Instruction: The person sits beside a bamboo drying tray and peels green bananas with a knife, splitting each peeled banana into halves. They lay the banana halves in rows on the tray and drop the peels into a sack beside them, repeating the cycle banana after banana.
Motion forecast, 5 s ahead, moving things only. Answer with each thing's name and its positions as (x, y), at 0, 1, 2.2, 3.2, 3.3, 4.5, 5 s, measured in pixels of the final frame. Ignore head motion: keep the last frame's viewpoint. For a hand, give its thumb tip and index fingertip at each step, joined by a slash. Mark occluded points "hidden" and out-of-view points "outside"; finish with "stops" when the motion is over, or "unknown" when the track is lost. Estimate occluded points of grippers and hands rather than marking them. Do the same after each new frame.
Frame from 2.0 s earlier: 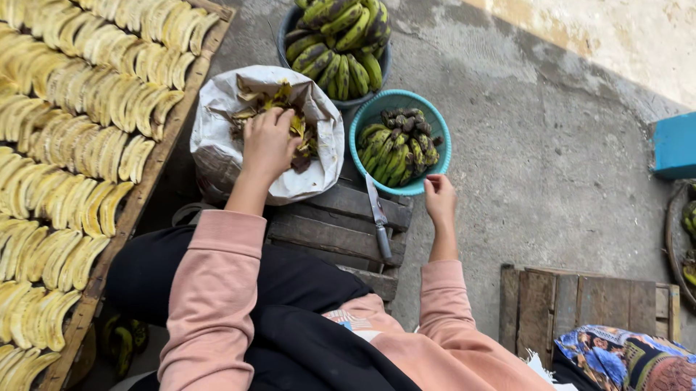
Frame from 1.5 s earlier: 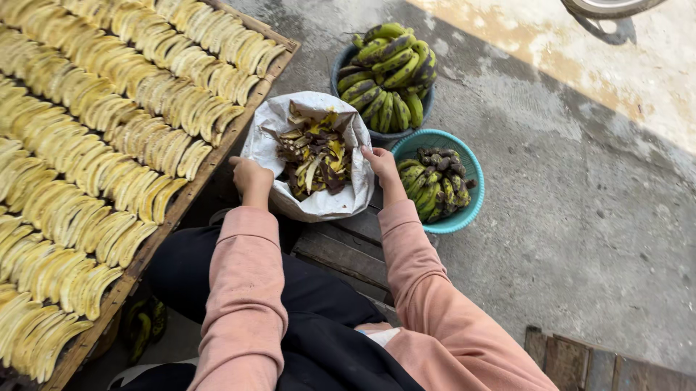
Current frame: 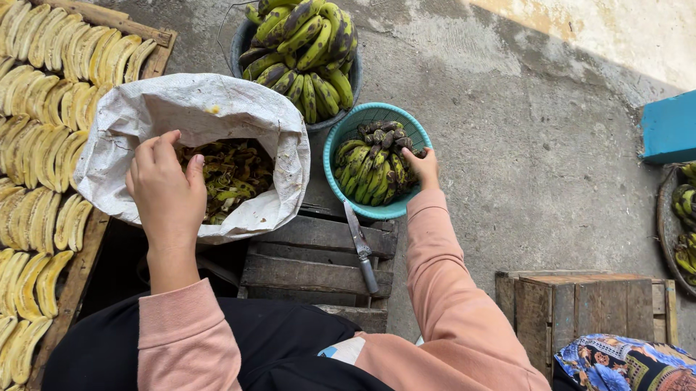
white woven sack: (196, 155) (207, 167) stops
kitchen knife: (361, 248) (361, 248) (345, 172) (211, 123) (241, 139) (183, 191) (177, 192)
small dark-spotted banana: hidden (382, 188) (149, 172) (123, 204) (118, 204) (114, 208) (130, 191)
left hand: (199, 158)/(176, 135) (312, 185)/(299, 176) (177, 177)/(121, 156) (165, 209)/(149, 183) (157, 211)/(147, 183) (76, 198)/(116, 192) (97, 189)/(120, 185)
right hand: (400, 144)/(425, 140) (373, 188)/(385, 183) (314, 205)/(317, 181) (182, 200)/(176, 189) (204, 174)/(184, 187) (132, 285)/(64, 256) (128, 277)/(73, 259)

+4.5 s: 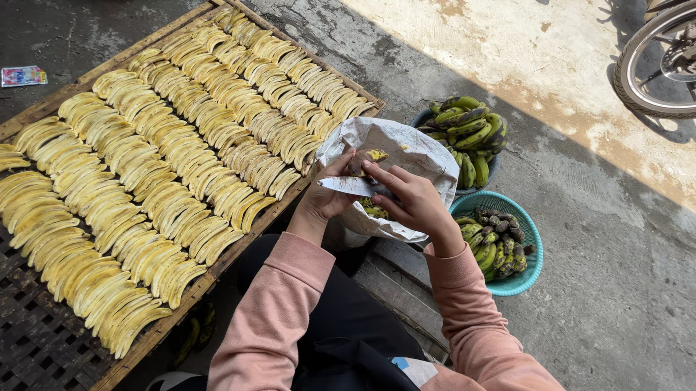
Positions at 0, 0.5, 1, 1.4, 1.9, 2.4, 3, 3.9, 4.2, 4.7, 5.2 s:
kitchen knife: (361, 188) (353, 189) (407, 146) (394, 152) (364, 147) (383, 145) (405, 142) (376, 161) (396, 149) (420, 146) (379, 155)
small dark-spotted banana: (359, 164) (362, 163) (363, 158) (360, 150) (367, 158) (359, 156) (367, 161) (344, 153) (359, 160) (355, 155) (366, 162)
left hand: (345, 150)/(366, 155) (349, 153)/(358, 157) (352, 150)/(367, 139) (354, 152)/(355, 133) (361, 158)/(366, 141) (357, 157)/(359, 146) (380, 165)/(376, 155) (360, 154)/(354, 144) (373, 173)/(374, 158) (359, 154)/(369, 145) (365, 158)/(377, 153)
right hand: (372, 200)/(365, 161) (364, 198)/(354, 170) (410, 141)/(400, 128) (396, 153)/(385, 152) (373, 165)/(371, 136) (391, 161)/(389, 152) (383, 151)/(384, 147) (367, 171)/(373, 159) (392, 155)/(395, 150) (410, 158)/(410, 149) (377, 164)/(379, 156)

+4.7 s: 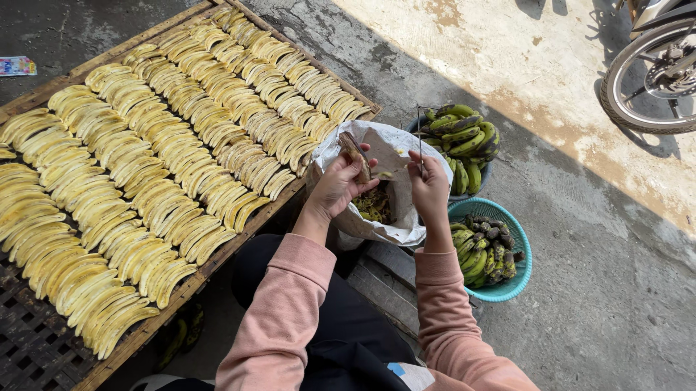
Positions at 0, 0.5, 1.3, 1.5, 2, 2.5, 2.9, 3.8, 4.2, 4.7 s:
kitchen knife: (420, 150) (380, 157) (411, 151) (404, 165) (395, 175) (402, 172) (405, 167) (338, 192) (338, 188) (269, 165)
small dark-spotted banana: (356, 156) (366, 165) (365, 175) (366, 181) (355, 154) (361, 156) (343, 161) (329, 173) (333, 174) (322, 174)
left hand: (359, 156)/(369, 148) (365, 160)/(377, 155) (361, 159)/(372, 155) (366, 163)/(369, 166) (353, 152)/(348, 139) (356, 151)/(351, 136) (341, 146)/(333, 137) (304, 152)/(316, 148) (312, 155)/(324, 154) (304, 155)/(319, 152)
right hand: (409, 162)/(410, 153) (378, 166)/(380, 158) (397, 164)/(400, 151) (387, 172)/(382, 166) (375, 173)/(374, 165) (384, 170)/(381, 172) (393, 177)/(398, 163) (349, 206)/(341, 179) (345, 200)/(339, 174) (329, 190)/(324, 165)

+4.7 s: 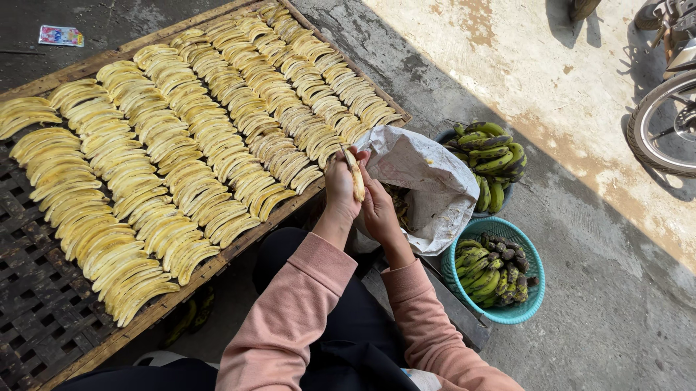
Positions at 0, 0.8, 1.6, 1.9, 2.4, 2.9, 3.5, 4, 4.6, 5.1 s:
kitchen knife: (311, 158) (167, 85) (109, 70) (111, 78) (116, 83) (118, 87) (125, 88) (178, 99) (521, 178) (539, 283)
small dark-spotted banana: (355, 174) (91, 147) (1, 87) (0, 90) outside outside outside outside hidden hidden
left hand: (339, 153)/(355, 151) (116, 151)/(130, 150) (9, 86)/outside (18, 92)/(5, 78) outside outside outside outside (433, 117)/(425, 108) (410, 150)/(410, 140)
right hand: (362, 190)/(360, 165) (187, 109)/(179, 64) (117, 81)/(115, 58) (119, 90)/(115, 66) (123, 94)/(122, 69) (125, 97)/(123, 72) (131, 98)/(130, 73) (182, 120)/(185, 84) (504, 178)/(502, 169) (541, 262)/(541, 263)

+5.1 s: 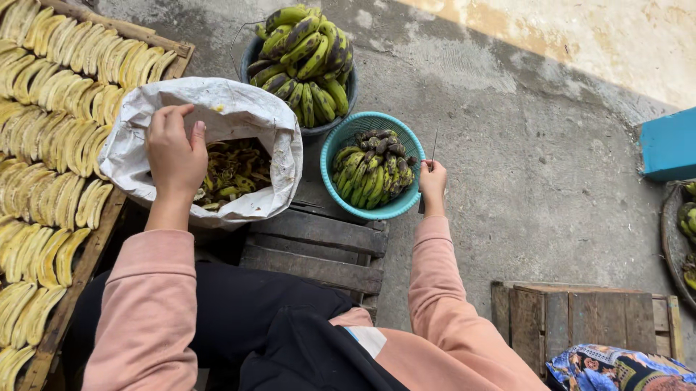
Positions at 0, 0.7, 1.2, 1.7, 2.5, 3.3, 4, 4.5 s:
kitchen knife: (428, 174) (350, 230) stops
turquoise plastic basket: (373, 165) (373, 165) (375, 164) (376, 163) (379, 155) stops
small bunch of green bananas: (367, 177) (367, 177) (367, 177) (367, 177) (367, 177) (367, 177) (371, 158) (376, 176)
left hand: (198, 122)/(189, 109) (199, 139)/(193, 128) (190, 141)/(183, 130) (194, 129)/(187, 119) (201, 125)/(196, 118) (180, 141)/(175, 134) (181, 142)/(175, 135) (217, 146)/(211, 140)
right hand: (422, 153)/(423, 153) (347, 239)/(344, 213) (406, 130)/(417, 137) (377, 137)/(390, 143) (398, 176)/(412, 182) (381, 182)/(375, 161) (386, 156)/(393, 132) (395, 166)/(401, 143)

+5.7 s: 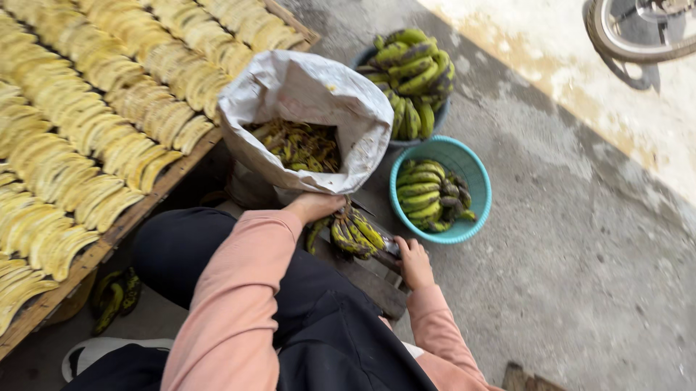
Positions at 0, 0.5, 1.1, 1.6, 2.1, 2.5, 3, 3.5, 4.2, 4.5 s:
kitchen knife: (383, 241) (398, 253) (414, 169) (284, 153) (323, 125) (349, 105) (326, 104) (329, 105) (342, 126) (356, 124)
green banana: hidden (339, 218) (305, 132) (291, 137) (300, 129) (275, 129) (294, 125) (297, 120) (259, 112) (241, 109)
left hand: (334, 198)/(343, 187) (341, 220)/(345, 213) (306, 128)/(295, 108) (274, 120)/(286, 125) (287, 126)/(300, 112) (271, 125)/(279, 116) (305, 130)/(301, 118) (296, 113)/(301, 113) (252, 99)/(263, 95) (236, 95)/(233, 89)
right hand: (397, 264)/(395, 237) (417, 269)/(414, 253) (396, 191)/(405, 162) (298, 163)/(298, 123) (319, 120)/(311, 117) (361, 97)/(349, 106) (304, 113)/(306, 109) (307, 109)/(308, 106) (335, 108)/(330, 114) (332, 133)/(336, 123)

